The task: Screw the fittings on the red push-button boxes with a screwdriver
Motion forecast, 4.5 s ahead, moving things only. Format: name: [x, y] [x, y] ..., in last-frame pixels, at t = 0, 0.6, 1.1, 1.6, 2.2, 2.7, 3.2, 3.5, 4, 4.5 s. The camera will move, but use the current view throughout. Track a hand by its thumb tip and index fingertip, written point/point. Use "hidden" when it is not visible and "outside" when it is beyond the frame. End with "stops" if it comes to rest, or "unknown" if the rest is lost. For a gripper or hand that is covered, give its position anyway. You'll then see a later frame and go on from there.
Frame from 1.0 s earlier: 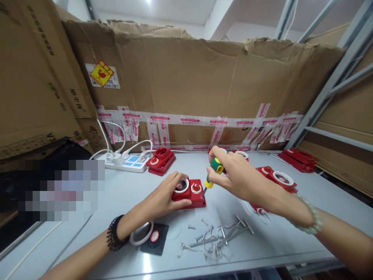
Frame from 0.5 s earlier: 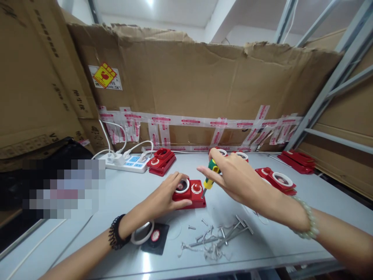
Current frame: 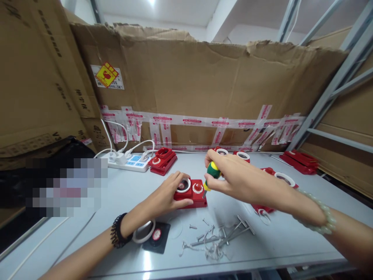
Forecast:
right hand: [209, 175]/[211, 172] [202, 161]/[212, 164] [201, 162]/[213, 157] [205, 171]/[204, 162] [208, 173]/[204, 166] [208, 172]/[208, 165] [210, 173]/[206, 161] [205, 163]/[214, 156] [208, 166]/[212, 164] [210, 171]/[209, 162]

